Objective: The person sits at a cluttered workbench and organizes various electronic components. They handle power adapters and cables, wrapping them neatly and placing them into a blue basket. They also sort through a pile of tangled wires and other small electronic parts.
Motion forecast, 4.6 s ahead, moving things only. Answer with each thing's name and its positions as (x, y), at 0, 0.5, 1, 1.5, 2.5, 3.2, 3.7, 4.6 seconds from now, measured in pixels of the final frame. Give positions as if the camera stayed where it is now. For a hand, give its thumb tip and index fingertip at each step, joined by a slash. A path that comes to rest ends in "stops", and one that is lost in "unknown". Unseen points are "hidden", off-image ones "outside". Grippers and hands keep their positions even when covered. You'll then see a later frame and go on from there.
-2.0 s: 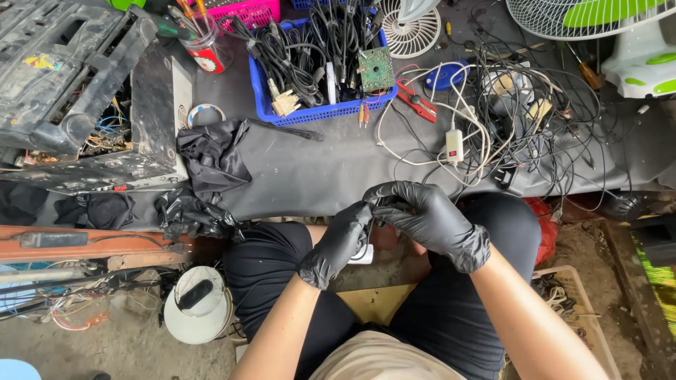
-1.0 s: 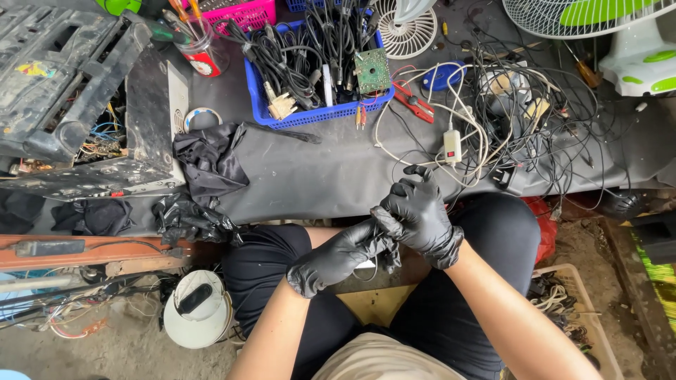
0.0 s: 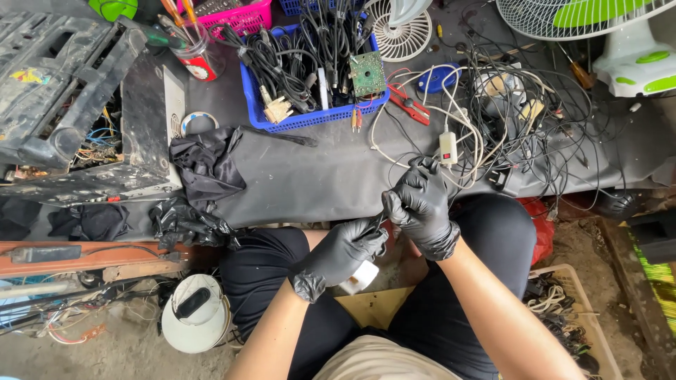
white adapter with black power cord: (360, 277) (362, 282) (367, 284) (357, 265) (361, 254) (395, 256) (373, 262) (352, 232)
left hand: (387, 231)/(380, 246) (370, 226)/(372, 240) (353, 222)/(355, 235) (329, 211)/(330, 227) (321, 205)/(325, 224) (351, 206)/(359, 226) (336, 217)/(338, 229) (318, 173)/(328, 193)
right hand: (389, 190)/(394, 208) (370, 182)/(378, 206) (354, 177)/(350, 196) (383, 146)/(376, 146) (400, 139)/(392, 134) (394, 168)/(386, 152) (361, 117)/(339, 104) (324, 116)/(325, 111)

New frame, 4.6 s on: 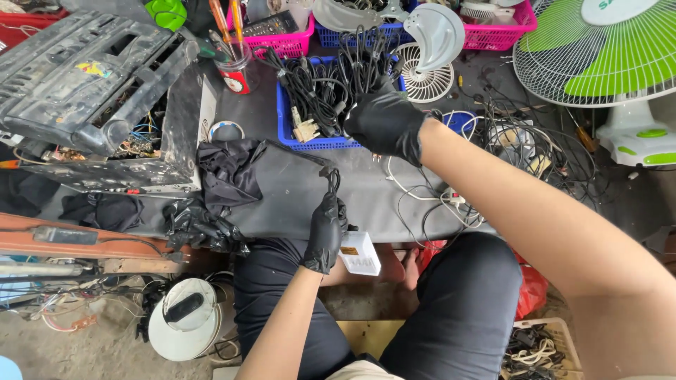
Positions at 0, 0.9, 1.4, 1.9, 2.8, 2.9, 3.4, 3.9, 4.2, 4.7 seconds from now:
white adapter with black power cord: (359, 253) (362, 251) (361, 278) (362, 275) (352, 277) (353, 275) (360, 250) (358, 249) (359, 267) (362, 252)
thin roll of clear tape: hidden (375, 213) (386, 233) (389, 242) (377, 235) (374, 230) (372, 222) stops
left hand: (334, 192)/(341, 213) (331, 202)/(338, 213) (372, 243)/(366, 238) (386, 254)/(378, 240) (373, 254)/(363, 244) (372, 256)/(365, 226) (383, 246)/(379, 236) (377, 250)/(377, 236) (382, 233)/(376, 230) (391, 231)/(384, 232)
right hand: (353, 140)/(355, 135) (399, 223)/(398, 219) (411, 227)/(411, 220) (405, 257)/(410, 236) (431, 223)/(425, 251) (433, 213)/(430, 243) (407, 232)/(415, 238) (412, 226)/(406, 223) (409, 218)/(410, 216) (402, 233)/(405, 226)

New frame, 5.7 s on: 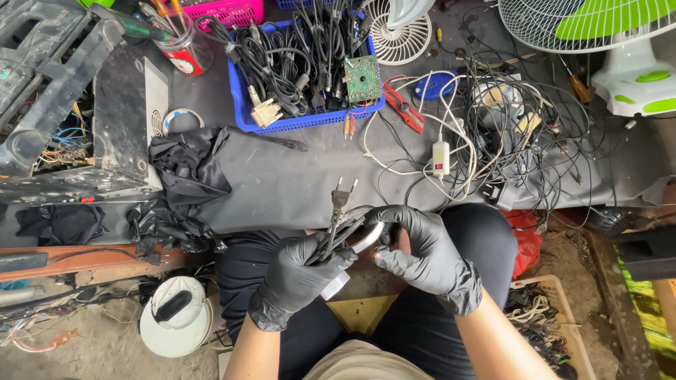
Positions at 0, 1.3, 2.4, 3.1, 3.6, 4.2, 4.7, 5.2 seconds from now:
white adapter with black power cord: (335, 285) (330, 296) (328, 288) (329, 259) (327, 262) (325, 298) (324, 292) (331, 262)
thin roll of clear tape: (362, 233) (359, 248) (359, 235) (345, 216) (347, 223) (362, 241) (359, 239) (361, 211)
left hand: (355, 253)/(349, 239) (366, 271)/(366, 249) (344, 262)/(348, 245) (356, 252)/(337, 238) (353, 254)/(351, 234) (348, 272)/(350, 253) (341, 262)/(339, 251) (310, 208)/(326, 202)
right hand: (366, 250)/(373, 228) (387, 256)/(371, 258) (392, 235)/(370, 216) (379, 225)/(384, 223) (383, 223)/(384, 232) (397, 232)/(392, 232) (407, 208)/(392, 227) (378, 229)/(374, 229)

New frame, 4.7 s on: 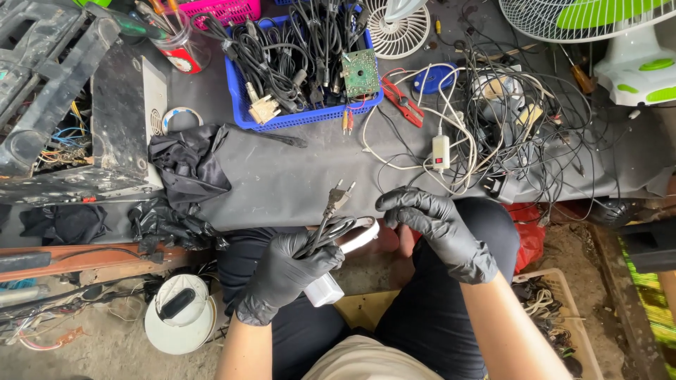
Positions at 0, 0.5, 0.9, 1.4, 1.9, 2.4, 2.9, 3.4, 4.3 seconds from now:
white adapter with black power cord: (323, 288) (330, 258) (339, 259) (344, 246) (341, 245) (333, 230) (334, 231) (341, 253) (329, 224)
thin roll of clear tape: (357, 234) (359, 207) (353, 209) (356, 206) stops
left hand: (340, 258)/(338, 247) (308, 204)/(324, 198) (323, 220)/(328, 229) (329, 221)/(334, 222) (323, 220)/(328, 227) (326, 214)/(328, 207) (333, 214)/(330, 216) (331, 214)/(333, 227) (332, 214)/(328, 223)
right hand: (404, 203)/(390, 222) (376, 224)/(372, 225) (352, 242)/(358, 235) (352, 234)/(357, 233) (348, 223)/(352, 228) (344, 226)/(347, 223) (344, 221)/(337, 215) (348, 216)/(339, 219) (359, 224)/(350, 228)

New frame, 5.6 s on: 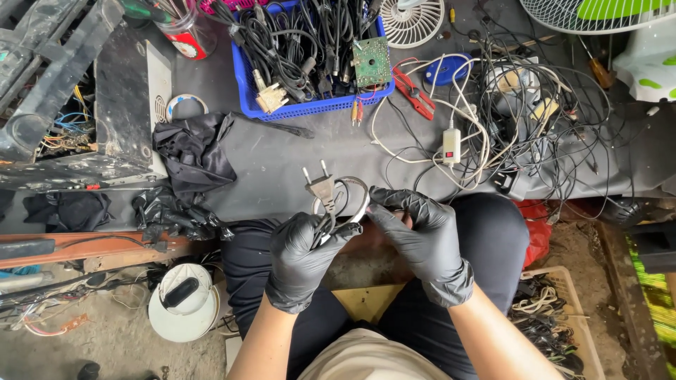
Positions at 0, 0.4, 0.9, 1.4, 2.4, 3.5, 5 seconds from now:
white adapter with black power cord: (324, 230) (330, 232) (327, 228) (344, 234) (251, 218) (295, 157) (293, 161)
thin roll of clear tape: (344, 201) (342, 202) (341, 200) (344, 202) (368, 190) (391, 163) (352, 191)
left hand: (345, 208)/(326, 237) (353, 208)/(329, 240) (347, 213)/(330, 232) (365, 222)/(345, 236) (327, 163)/(317, 158) (361, 186)/(363, 156) (369, 217)/(374, 201)
right hand: (370, 212)/(380, 205) (373, 200)/(370, 196) (365, 205)/(375, 200) (379, 217)/(386, 211) (394, 208)/(392, 206) (407, 181)/(405, 179) (377, 201)/(371, 191)

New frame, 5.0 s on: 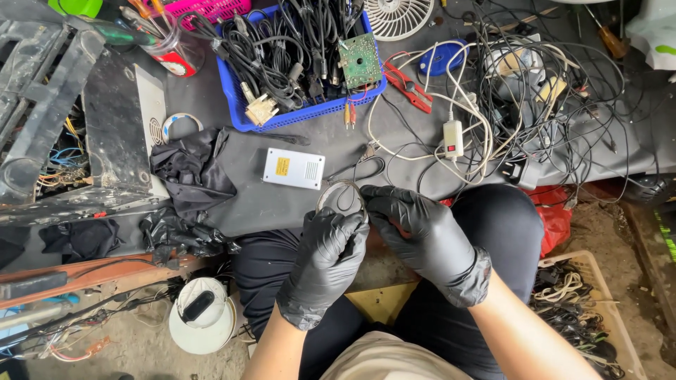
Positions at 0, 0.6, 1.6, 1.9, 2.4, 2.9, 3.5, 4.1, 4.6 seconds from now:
thin roll of clear tape: (342, 203) (339, 206) (358, 218) (369, 182) (363, 168) (336, 125) (322, 89) (306, 68) (307, 83)
left hand: (364, 228)/(367, 211) (359, 220)/(357, 206) (336, 224)/(337, 239) (343, 203)/(338, 190) (342, 178)/(332, 179) (330, 153)/(316, 143) (315, 122)/(316, 121) (317, 113)/(321, 112) (322, 146)/(326, 135)
right hand: (369, 212)/(362, 202) (370, 202)/(373, 200) (376, 218)/(367, 216) (388, 192)/(384, 198) (371, 190)/(363, 184) (342, 146)/(335, 146) (334, 109)/(330, 108) (310, 91)/(316, 88) (315, 100)/(308, 95)

